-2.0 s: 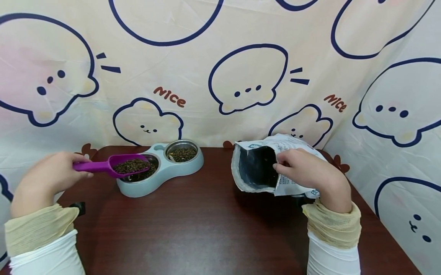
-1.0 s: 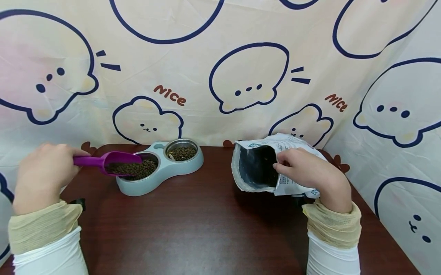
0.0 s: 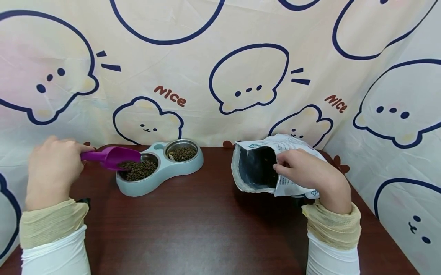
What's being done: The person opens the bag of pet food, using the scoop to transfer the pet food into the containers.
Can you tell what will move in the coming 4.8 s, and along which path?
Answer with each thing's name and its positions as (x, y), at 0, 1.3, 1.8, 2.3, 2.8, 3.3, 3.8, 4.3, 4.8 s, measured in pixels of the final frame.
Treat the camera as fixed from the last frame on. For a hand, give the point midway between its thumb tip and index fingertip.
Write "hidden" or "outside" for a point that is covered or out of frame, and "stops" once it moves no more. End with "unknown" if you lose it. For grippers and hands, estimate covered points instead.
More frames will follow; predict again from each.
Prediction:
purple plastic scoop: (113, 157) (118, 148) (145, 147) (179, 166) (184, 174) (184, 177) (186, 176) (186, 177) (185, 183)
left hand: (78, 156) (82, 149) (114, 156) (149, 176) (154, 181) (155, 184) (157, 191) (157, 195) (180, 175)

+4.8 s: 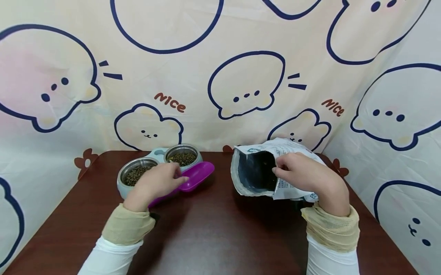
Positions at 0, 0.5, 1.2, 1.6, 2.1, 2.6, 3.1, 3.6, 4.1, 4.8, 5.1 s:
teal and white pet food bag: (280, 170) (280, 171) (286, 172) (285, 165) (295, 161) (297, 156) (297, 153) stops
left hand: (180, 180) (228, 164) (238, 155) (248, 137) (268, 127) (267, 112) (270, 106) (273, 104) (276, 107) (292, 112) (301, 119)
right hand: (271, 175) (268, 177) (262, 187) (283, 173) (320, 154) (333, 135) (335, 127) (334, 118) (332, 120) stops

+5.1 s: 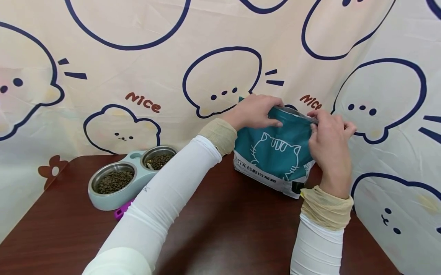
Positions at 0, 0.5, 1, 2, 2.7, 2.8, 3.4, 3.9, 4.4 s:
teal and white pet food bag: (275, 150) (276, 150) (275, 150) (277, 150) (273, 149) (271, 149) (255, 143) (255, 141) (245, 135)
left hand: (278, 117) (281, 118) (287, 120) (295, 120) (271, 115) (265, 114) (243, 107) (234, 104) (221, 99)
right hand: (307, 119) (299, 122) (300, 121) (298, 117) (295, 115) (293, 114) (277, 109) (297, 109) (281, 112)

